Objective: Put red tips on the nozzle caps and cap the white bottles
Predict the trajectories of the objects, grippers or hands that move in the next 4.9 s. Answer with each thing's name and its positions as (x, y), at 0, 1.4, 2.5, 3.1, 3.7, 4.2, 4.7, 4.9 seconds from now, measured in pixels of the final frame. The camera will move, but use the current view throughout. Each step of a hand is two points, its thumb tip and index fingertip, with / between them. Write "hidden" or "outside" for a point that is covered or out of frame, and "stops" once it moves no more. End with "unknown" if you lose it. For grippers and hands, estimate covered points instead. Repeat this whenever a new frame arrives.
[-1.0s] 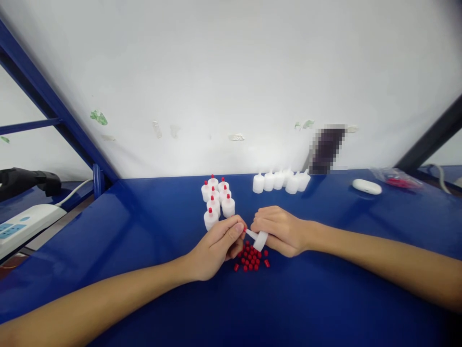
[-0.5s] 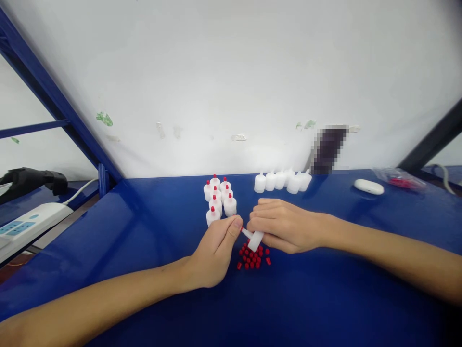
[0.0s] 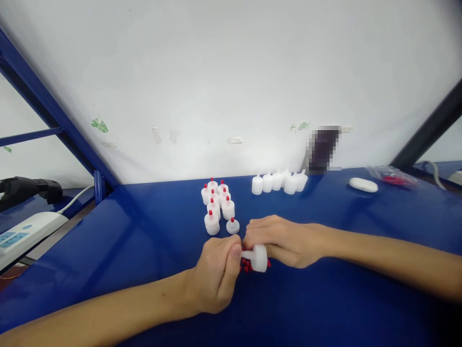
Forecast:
white nozzle cap: (258, 257) (255, 219) (250, 201) (244, 207) (233, 224) stops
small red tip: hidden (247, 204) (248, 191) (242, 199) (238, 208) (233, 217) stops
left hand: (239, 246)/(237, 268) (237, 235)/(229, 255) (213, 268)/(208, 272) (257, 332)/(273, 317) (246, 302)/(256, 318) (247, 303)/(255, 314) (223, 244)/(240, 248) (218, 233)/(231, 237)
right hand: (255, 249)/(260, 263) (253, 218)/(247, 214) (248, 202)/(243, 194) (246, 208)/(234, 195) (246, 233)/(229, 222) (249, 224)/(235, 218) (261, 188)/(256, 179) (261, 187)/(253, 176)

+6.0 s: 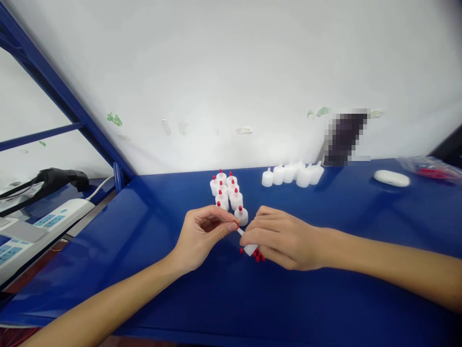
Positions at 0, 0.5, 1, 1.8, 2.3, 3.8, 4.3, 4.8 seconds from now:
white nozzle cap: (241, 214) (241, 214) (241, 214) (241, 214) (241, 214) (230, 210) stops
white nozzle cap: (250, 246) (251, 252) (252, 252) (277, 246) (275, 222) (231, 204) stops
white nozzle cap with red tip: (242, 221) (242, 221) (242, 221) (242, 221) (242, 221) (230, 216) stops
small red tip: (238, 227) (242, 234) (252, 231) (268, 226) (270, 207) (230, 197) stops
small red tip: (203, 241) (203, 241) (203, 241) (203, 241) (203, 241) hidden hidden (230, 238)
left hand: (238, 226)/(234, 224) (242, 233)/(241, 218) (245, 237)/(240, 212) (209, 231)/(199, 237) (211, 244)/(194, 241) (217, 237)/(201, 242) (226, 232)/(218, 237) (231, 232)/(228, 243)
right hand: (259, 242)/(242, 247) (256, 243)/(258, 245) (257, 244)/(243, 235) (278, 246)/(271, 240) (272, 221)/(269, 220) (248, 228)/(231, 211) (266, 188)/(263, 177) (267, 191)/(257, 176)

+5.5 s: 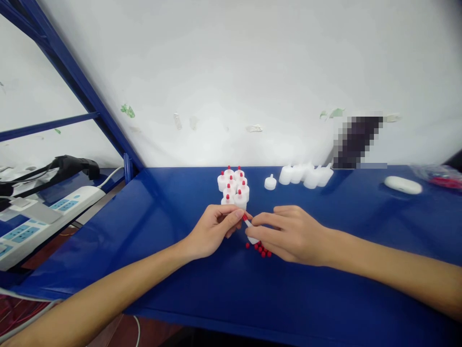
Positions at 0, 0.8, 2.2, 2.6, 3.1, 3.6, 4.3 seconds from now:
white nozzle cap: (253, 235) (262, 251) (235, 229) (235, 232) (240, 229) stops
white nozzle cap: (270, 181) (270, 181) (271, 183) (266, 182) (269, 181) (271, 247) (268, 255)
small red tip: (245, 217) (254, 232) hidden hidden (235, 223) stops
left hand: (244, 210)/(252, 224) (259, 244)/(253, 248) (236, 238)/(243, 220) (240, 244)/(246, 223) (249, 255)/(251, 250) (243, 252)/(248, 255) (247, 244)/(251, 244)
right hand: (260, 232)/(250, 233) (267, 243)/(256, 231) (278, 191)/(273, 178) (273, 197)/(262, 182) (278, 192)/(268, 179) (275, 238)/(269, 241) (273, 251)/(266, 258)

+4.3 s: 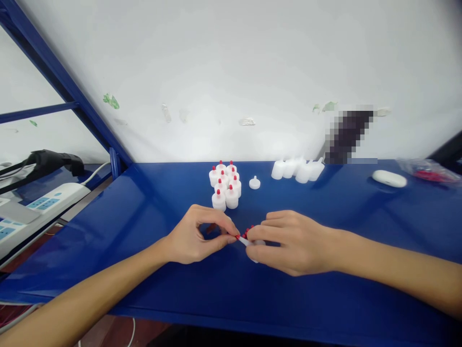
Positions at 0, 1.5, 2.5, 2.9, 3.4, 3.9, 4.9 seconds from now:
white nozzle cap: (253, 251) (272, 229) (224, 220) stops
white nozzle cap: (254, 183) (254, 183) (254, 183) (253, 182) (256, 187) (261, 185) (267, 192)
small red tip: (238, 236) (269, 210) (223, 213) stops
left hand: (233, 240)/(237, 239) (245, 267)/(250, 249) (224, 216)/(229, 214) (234, 236)/(245, 231) (283, 248)/(271, 236) (282, 242)/(272, 237) (268, 231)/(253, 246)
right hand: (259, 246)/(252, 253) (280, 227)/(277, 216) (266, 191)/(262, 183) (261, 197)/(250, 187) (265, 198)/(252, 188) (271, 198)/(253, 185) (271, 200)/(255, 195)

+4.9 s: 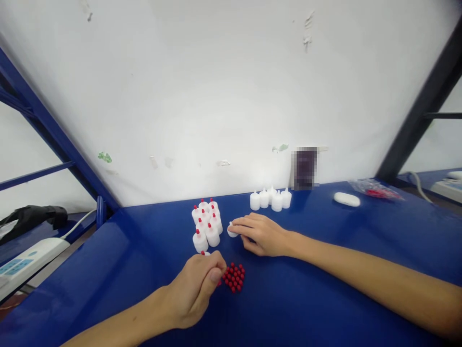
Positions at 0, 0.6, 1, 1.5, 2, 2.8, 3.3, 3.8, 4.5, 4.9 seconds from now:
white nozzle cap: (232, 230) (229, 264) (216, 304) (209, 320) (210, 314) (224, 330) outside outside (200, 255) (198, 251)
small red tip: (219, 282) (192, 288) hidden hidden hidden (224, 300) (226, 313) (219, 325) (200, 249) (198, 247)
left hand: (220, 270)/(215, 286) (186, 269)/(186, 293) (204, 263)/(197, 295) (212, 269)/(190, 295) (206, 273)/(198, 298) outside/(226, 321) outside outside (203, 262)/(202, 247) (201, 255)/(205, 241)
right hand: (242, 236)/(229, 232) (235, 262)/(224, 266) (221, 303)/(215, 315) (220, 312)/(208, 322) (220, 298)/(206, 288) (236, 322)/(235, 313) (225, 345)/(245, 322) outside/(223, 330) (238, 248)/(243, 245) (244, 226)/(253, 231)

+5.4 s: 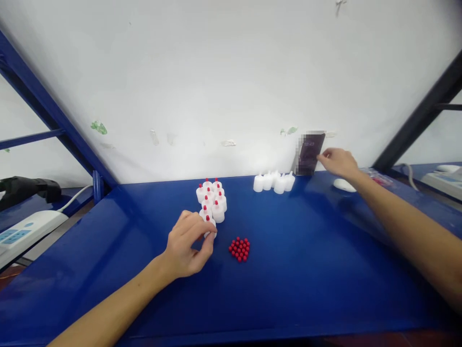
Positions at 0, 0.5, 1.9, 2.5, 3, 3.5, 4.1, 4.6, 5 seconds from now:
white nozzle cap: (258, 179) (258, 179) (258, 179) (258, 179) (258, 179) (260, 180) (257, 192) (255, 206) (252, 221)
left hand: (209, 231)/(216, 234) (216, 238)/(224, 243) (218, 240)/(225, 245) (227, 257)/(236, 257) (228, 256)/(239, 250) (227, 253)/(236, 250) (228, 251)/(234, 253) (227, 252)/(232, 256) (227, 250)/(236, 250)

